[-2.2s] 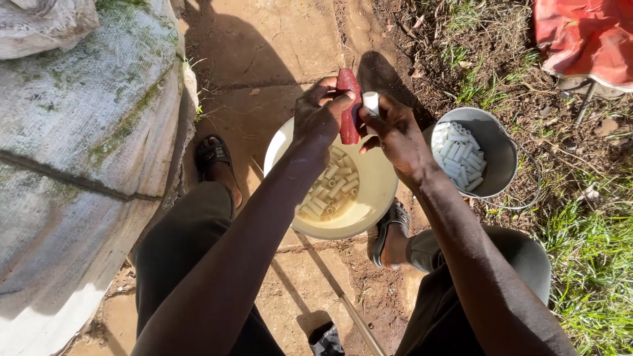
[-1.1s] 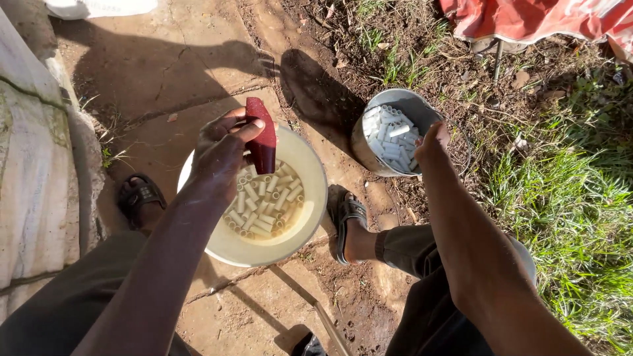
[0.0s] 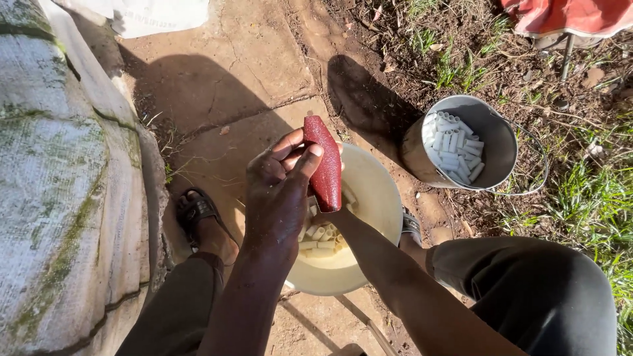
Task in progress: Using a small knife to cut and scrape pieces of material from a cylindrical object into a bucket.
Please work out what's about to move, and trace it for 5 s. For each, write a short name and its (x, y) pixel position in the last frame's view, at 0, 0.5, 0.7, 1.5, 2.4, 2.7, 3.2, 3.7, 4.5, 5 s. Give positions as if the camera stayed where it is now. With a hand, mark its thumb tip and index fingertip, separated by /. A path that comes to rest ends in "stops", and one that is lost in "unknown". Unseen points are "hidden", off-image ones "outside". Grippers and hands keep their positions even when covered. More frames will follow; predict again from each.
folded dark red sandpaper: (323, 163) (311, 164) (310, 169) (301, 169) (306, 196) (307, 182) (307, 183) (302, 181) (301, 181) (307, 184)
short white plastic tube: hidden hidden (312, 204) (331, 199) (342, 192) (339, 179) (339, 170) (317, 165) (319, 165) (323, 165)
left hand: (323, 146)/(314, 133) (308, 149)/(301, 132) (308, 155)/(302, 137) (302, 159)/(298, 149) (308, 180)/(310, 177) (307, 163)/(308, 159) (296, 163)/(307, 170) (288, 168)/(306, 173) (288, 168)/(310, 178) (296, 173)/(313, 171)
right hand: (307, 212)/(302, 201) (301, 218)/(302, 220) (309, 222)/(299, 211) (322, 184)/(322, 192) (332, 190)/(319, 188) (345, 187)/(319, 172) (320, 182)/(320, 161) (296, 181)/(301, 161) (310, 177)/(320, 172) (318, 183)/(325, 179)

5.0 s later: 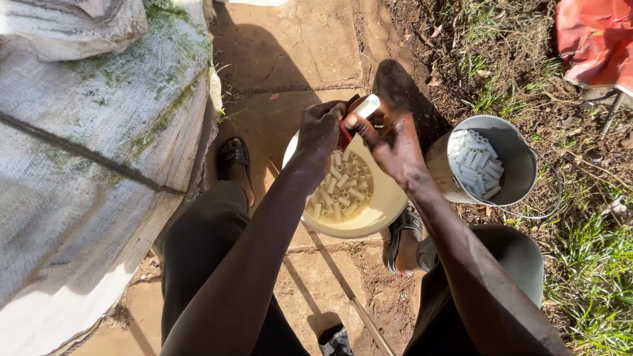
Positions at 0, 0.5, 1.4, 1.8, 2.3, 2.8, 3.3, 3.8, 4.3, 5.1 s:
folded dark red sandpaper: (345, 127) (344, 121) (344, 102) (342, 117) (345, 124) (342, 129) (341, 131) (345, 128) (342, 124) (335, 116)
short white plastic tube: (364, 109) (371, 110) (353, 123) (365, 105) (359, 110) (357, 127) (359, 125) (369, 115) (358, 116) (349, 128)
left hand: (340, 116)/(353, 117) (344, 92)/(349, 110) (335, 87)/(346, 94) (339, 90)/(348, 97) (350, 95)/(349, 107) (340, 103)/(350, 112) (339, 104)/(351, 114) (343, 104)/(353, 114) (340, 102)/(349, 110) (332, 98)/(342, 111)
right hand: (357, 121)/(362, 121) (358, 111)/(359, 101) (341, 119)/(343, 106) (350, 109)/(356, 98) (369, 108)/(363, 104) (344, 130)/(350, 120) (348, 130)/(352, 124) (356, 119)/(359, 109) (363, 106)/(359, 109) (338, 138)/(346, 134)

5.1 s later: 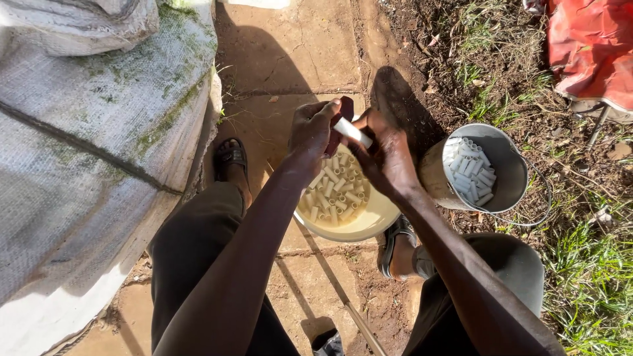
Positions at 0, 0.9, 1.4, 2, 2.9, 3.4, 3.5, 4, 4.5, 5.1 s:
folded dark red sandpaper: (338, 121) (338, 131) (334, 135) (335, 136) (333, 132) (334, 132) (339, 118) (335, 130) (338, 127) (341, 117)
short white plastic tube: (353, 133) (359, 130) (344, 131) (352, 135) (371, 117) (351, 129) (346, 140) (351, 132) (359, 118) (346, 135)
right hand: (342, 142)/(349, 138) (344, 139)/(351, 128) (344, 136)/(344, 124) (349, 141)/(352, 132) (367, 117)/(369, 114) (343, 134)/(348, 131) (326, 140)/(333, 132) (334, 121)/(341, 115) (352, 120)/(359, 115) (340, 137)/(346, 137)

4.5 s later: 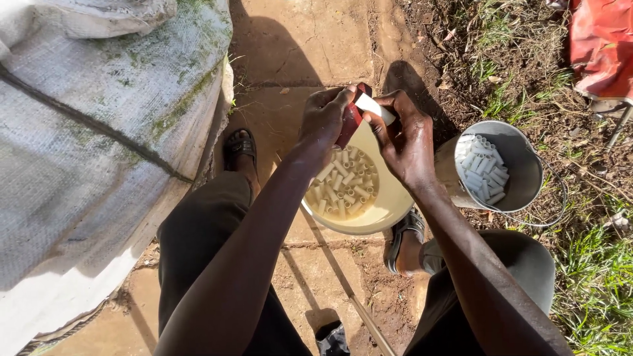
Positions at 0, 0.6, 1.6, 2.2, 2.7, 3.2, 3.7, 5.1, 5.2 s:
folded dark red sandpaper: (351, 118) (355, 108) (356, 129) (356, 123) (361, 122) (356, 122) stops
short white plastic tube: (375, 109) (361, 126) (372, 119) (377, 115) (381, 111) (381, 109) (384, 110) (372, 117) (372, 115)
left hand: (347, 91)/(356, 106) (352, 85)/(361, 98) (356, 100)/(366, 110) (353, 98)/(364, 104) (364, 94)/(371, 104) (360, 98)/(368, 103) (355, 100)/(367, 115) (354, 106)/(366, 117) (356, 103)/(369, 111)
right hand: (368, 111)/(374, 105) (355, 128)/(360, 128) (374, 106)/(374, 115) (381, 93)/(377, 115) (392, 91)/(385, 114) (373, 109)/(378, 108) (375, 116)/(381, 112) (376, 110)/(376, 111) (368, 112)/(372, 110)

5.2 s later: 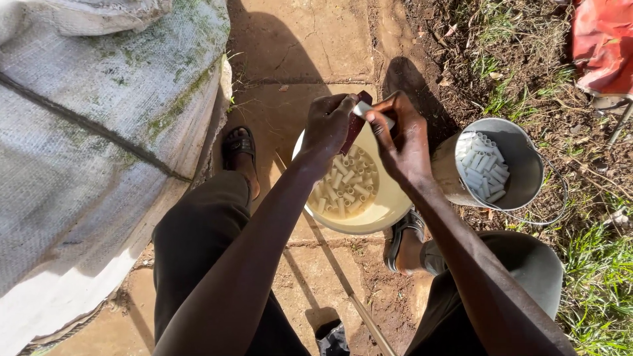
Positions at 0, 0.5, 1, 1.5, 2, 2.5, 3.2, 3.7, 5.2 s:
short white plastic tube: (370, 114) (373, 107) (372, 111) (366, 130) (367, 136) (378, 122) (361, 135) (378, 115) (370, 123)
left hand: (354, 102)/(367, 110) (352, 100)/(366, 114) (360, 100)/(371, 111) (351, 100)/(364, 110) (351, 101)/(366, 107) (354, 97)/(365, 107) (350, 97)/(362, 106) (352, 103)/(361, 109) (343, 107)/(352, 117)
right hand: (365, 111)/(370, 110) (380, 102)/(381, 106) (384, 102)/(384, 108) (352, 127)/(364, 130) (352, 128)/(361, 135) (366, 116)/(371, 114) (336, 134)/(345, 135) (371, 107)/(378, 107) (358, 125)/(363, 117)

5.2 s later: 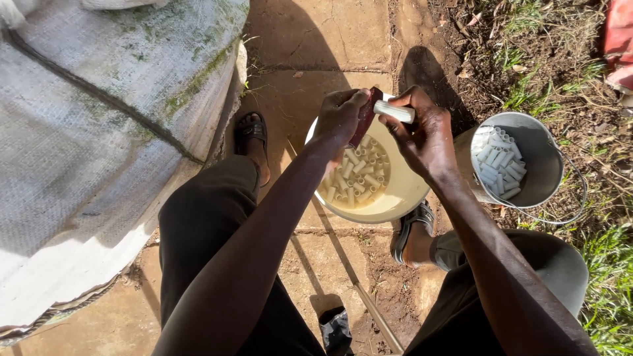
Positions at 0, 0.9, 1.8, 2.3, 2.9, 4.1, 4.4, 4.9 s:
folded dark red sandpaper: (365, 119) (372, 110) (365, 127) (358, 116) (356, 115) (380, 146) (386, 136) (385, 127)
short white plastic tube: (394, 112) (386, 122) (392, 109) (372, 143) hidden (412, 120) (417, 121) (423, 117)
left hand: (367, 94)/(375, 105) (362, 89)/(375, 95) (372, 101)/(378, 108) (358, 91)/(367, 97) (361, 87)/(366, 94) (387, 129)/(391, 135) (393, 117)/(396, 132) (388, 110)/(390, 125)
right hand: (381, 113)/(387, 105) (369, 127)/(377, 119) (384, 108)/(388, 100) (372, 143)/(372, 145) (352, 186)/(363, 188) (384, 119)/(387, 124) (427, 93)/(408, 116) (430, 107)/(428, 113)

